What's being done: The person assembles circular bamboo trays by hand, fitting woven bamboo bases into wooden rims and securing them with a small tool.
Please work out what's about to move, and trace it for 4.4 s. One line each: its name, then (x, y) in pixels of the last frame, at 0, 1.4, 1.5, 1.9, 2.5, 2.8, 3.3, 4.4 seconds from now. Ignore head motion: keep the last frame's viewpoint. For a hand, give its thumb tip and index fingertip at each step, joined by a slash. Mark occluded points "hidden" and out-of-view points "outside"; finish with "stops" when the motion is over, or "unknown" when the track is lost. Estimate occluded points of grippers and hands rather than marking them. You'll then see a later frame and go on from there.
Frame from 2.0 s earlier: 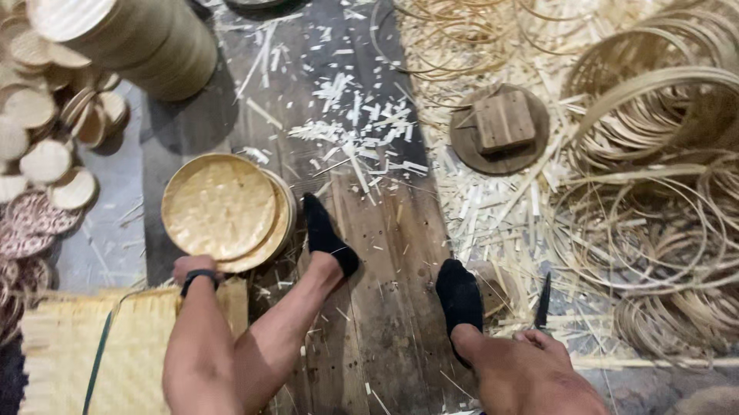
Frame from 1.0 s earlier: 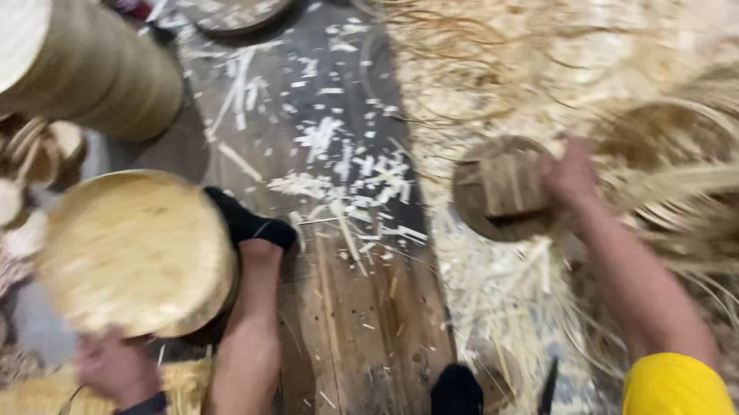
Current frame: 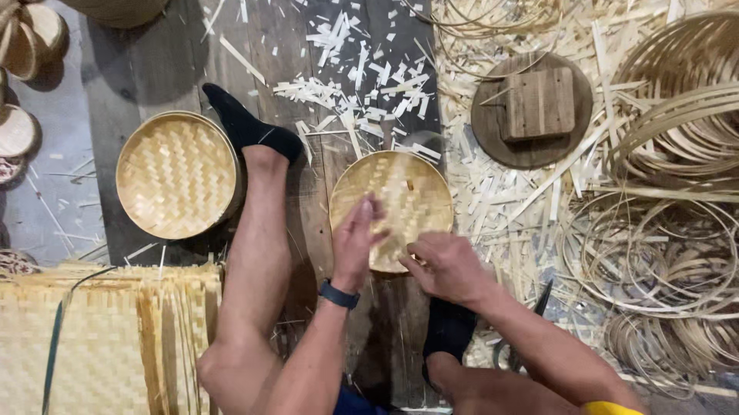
round woven bamboo tray: (391, 210) (404, 221) (403, 223) (401, 223) (399, 220) (398, 216) (396, 212) (402, 210)
small green clip: hidden hidden (468, 184) (403, 146) (345, 165) stops
left hand: (373, 213)/(375, 198) (379, 170)/(381, 163) (379, 170)/(380, 165) (380, 170)/(381, 166) (382, 176)/(381, 160) (374, 283)/(372, 264) (378, 270)/(372, 263) (379, 270)/(378, 262)
right hand: (402, 263)/(411, 261) (457, 193)/(459, 179) (458, 185)/(457, 172) (409, 158)/(407, 138) (419, 213)/(426, 197) (421, 284)/(421, 271) (423, 275)/(419, 270) (419, 278)/(414, 268)

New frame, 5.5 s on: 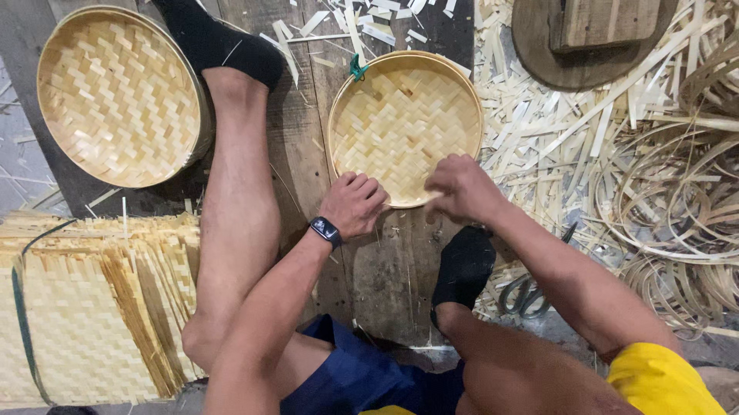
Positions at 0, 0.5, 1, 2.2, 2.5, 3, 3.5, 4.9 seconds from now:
round woven bamboo tray: (404, 129) (409, 137) (403, 131) (408, 136) (396, 126) (398, 127) (409, 134) (407, 112)
thin bamboo rim hoop: (404, 130) (409, 137) (403, 131) (408, 136) (396, 126) (398, 127) (409, 134) (407, 112)
left hand: (382, 204)/(379, 196) (388, 213)/(378, 197) (392, 210)/(373, 198) (400, 209)/(382, 197) (399, 202)/(383, 197) (399, 207)/(381, 196) (385, 208)/(374, 194) (386, 188)/(383, 182)
right hand: (426, 204)/(430, 192) (431, 119)/(444, 108) (376, 70)/(395, 51) (470, 90)/(480, 92) (420, 199)/(423, 194) (417, 210)/(426, 195) (376, 141)/(369, 118) (405, 195)/(407, 189)

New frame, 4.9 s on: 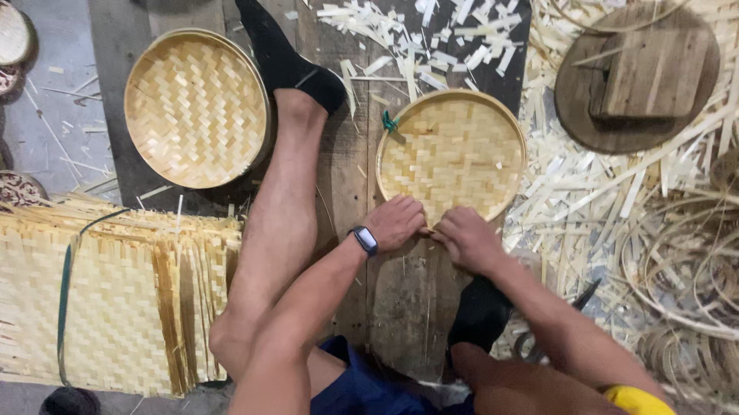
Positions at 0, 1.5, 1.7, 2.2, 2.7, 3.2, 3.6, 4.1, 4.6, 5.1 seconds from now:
round woven bamboo tray: (450, 159) (455, 157) (450, 153) (450, 156) (446, 145) (450, 147) (444, 152) (443, 151) (456, 191) (428, 163)
thin bamboo rim hoop: (450, 159) (455, 157) (450, 153) (450, 156) (446, 145) (450, 147) (444, 152) (443, 151) (456, 191) (428, 163)
left hand: (419, 226)/(416, 220) (424, 229)/(418, 220) (417, 229)/(418, 216) (397, 214)/(400, 206) (399, 210)/(400, 205) (399, 199)/(399, 201) (400, 209)/(389, 217) (401, 203)/(387, 206) (438, 252)/(431, 237) (419, 235)/(407, 230)
right hand: (438, 237)/(440, 232) (413, 160)/(413, 147) (422, 234)/(423, 224) (417, 226)/(417, 222) (414, 216)/(412, 211) (418, 224)/(434, 215) (431, 234)/(452, 222) (442, 233)/(454, 222) (474, 248)/(498, 244) (441, 237)/(453, 225)

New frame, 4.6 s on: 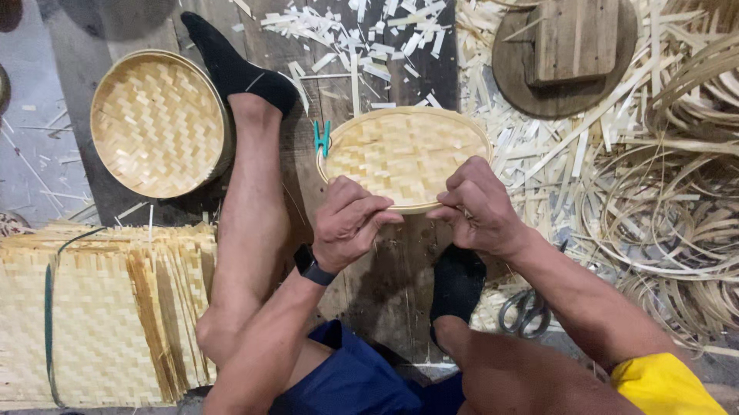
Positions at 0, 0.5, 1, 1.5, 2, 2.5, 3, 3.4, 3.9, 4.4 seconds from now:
round woven bamboo tray: (404, 159) (392, 150) (397, 149) (401, 146) (379, 161) (383, 160) (376, 159) (366, 159) (379, 162) (379, 169)
thin bamboo rim hoop: (404, 159) (392, 150) (397, 149) (401, 146) (379, 161) (383, 160) (376, 159) (366, 159) (379, 162) (379, 169)
small green clip: (322, 138) (322, 138) (322, 138) (322, 138) (322, 138) (322, 138) (322, 138) (440, 153) (444, 180) (461, 176)
left hand: (398, 218)/(387, 204) (394, 219)/(381, 215) (352, 192)/(341, 195) (356, 183)/(341, 179) (406, 226)/(401, 220) (391, 222)/(391, 216) (386, 221)/(387, 220) (408, 214)/(399, 217) (407, 223)/(408, 216) (414, 226)/(407, 226)
right hand: (431, 211)/(449, 202) (414, 218)/(423, 204) (448, 180)/(463, 179) (442, 210)/(460, 210) (430, 191)/(450, 198) (441, 171)/(454, 172) (436, 170)/(449, 161) (450, 157)/(446, 153) (439, 187)/(436, 180) (430, 200)/(449, 191)

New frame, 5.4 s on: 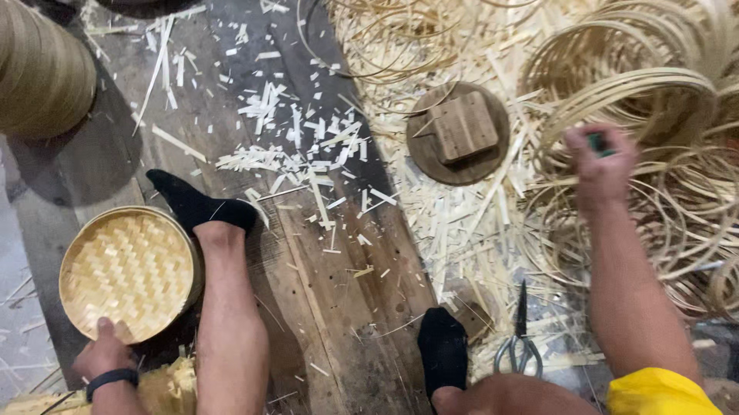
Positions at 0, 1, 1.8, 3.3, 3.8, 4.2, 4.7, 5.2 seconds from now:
round woven bamboo tray: (127, 276) (361, 263) (364, 275) (361, 263) (361, 268) (357, 263) (359, 261) (362, 259)
thin bamboo rim hoop: hidden (390, 118) (371, 285) (361, 266) (361, 269) (357, 264) (359, 262) (362, 259)
small green clip: (598, 143) hidden (393, 231) (299, 240) stops
left hand: (109, 317)/(111, 328) (313, 291)/(307, 281) (324, 250)/(322, 246) (337, 268)/(327, 254) (349, 333)/(345, 323) (350, 328)/(342, 323) stops
right hand: (574, 133)/(577, 146) (429, 137)/(422, 130) (386, 228)/(387, 224) (392, 317)/(385, 298) (395, 318)/(393, 310) (402, 315)/(388, 309) (382, 315)/(384, 305) (416, 297)/(408, 294)

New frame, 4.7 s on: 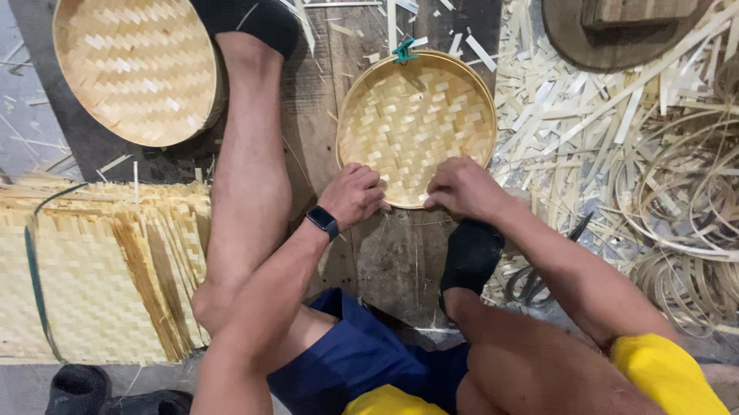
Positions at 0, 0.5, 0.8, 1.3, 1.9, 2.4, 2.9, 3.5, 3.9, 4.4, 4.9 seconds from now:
round woven bamboo tray: (416, 129) (422, 127) (419, 125) (418, 122) (421, 119) (420, 125) (423, 128) (418, 123) (423, 125) (420, 114) (426, 115)
thin bamboo rim hoop: (416, 130) (422, 128) (419, 126) (418, 123) (421, 118) (420, 124) (423, 128) (418, 122) (424, 125) (420, 114) (426, 114)
left hand: (385, 204)/(380, 194) (382, 205)/(381, 194) (389, 202)/(385, 194) (393, 200)/(387, 193) (389, 195)/(384, 182) (398, 200)/(380, 191) (401, 202)/(385, 191) (402, 199)/(390, 187) (400, 197)/(393, 186) (403, 199)/(399, 189) (401, 191)/(389, 183)
right hand: (426, 201)/(431, 189) (473, 192)/(465, 186) (445, 204)/(444, 195) (435, 192)/(439, 183) (434, 143)/(435, 123) (375, 68)/(399, 50) (435, 53)/(459, 51) (461, 136)/(474, 125) (438, 200)/(450, 190) (432, 201)/(421, 189) (392, 142)/(381, 111)

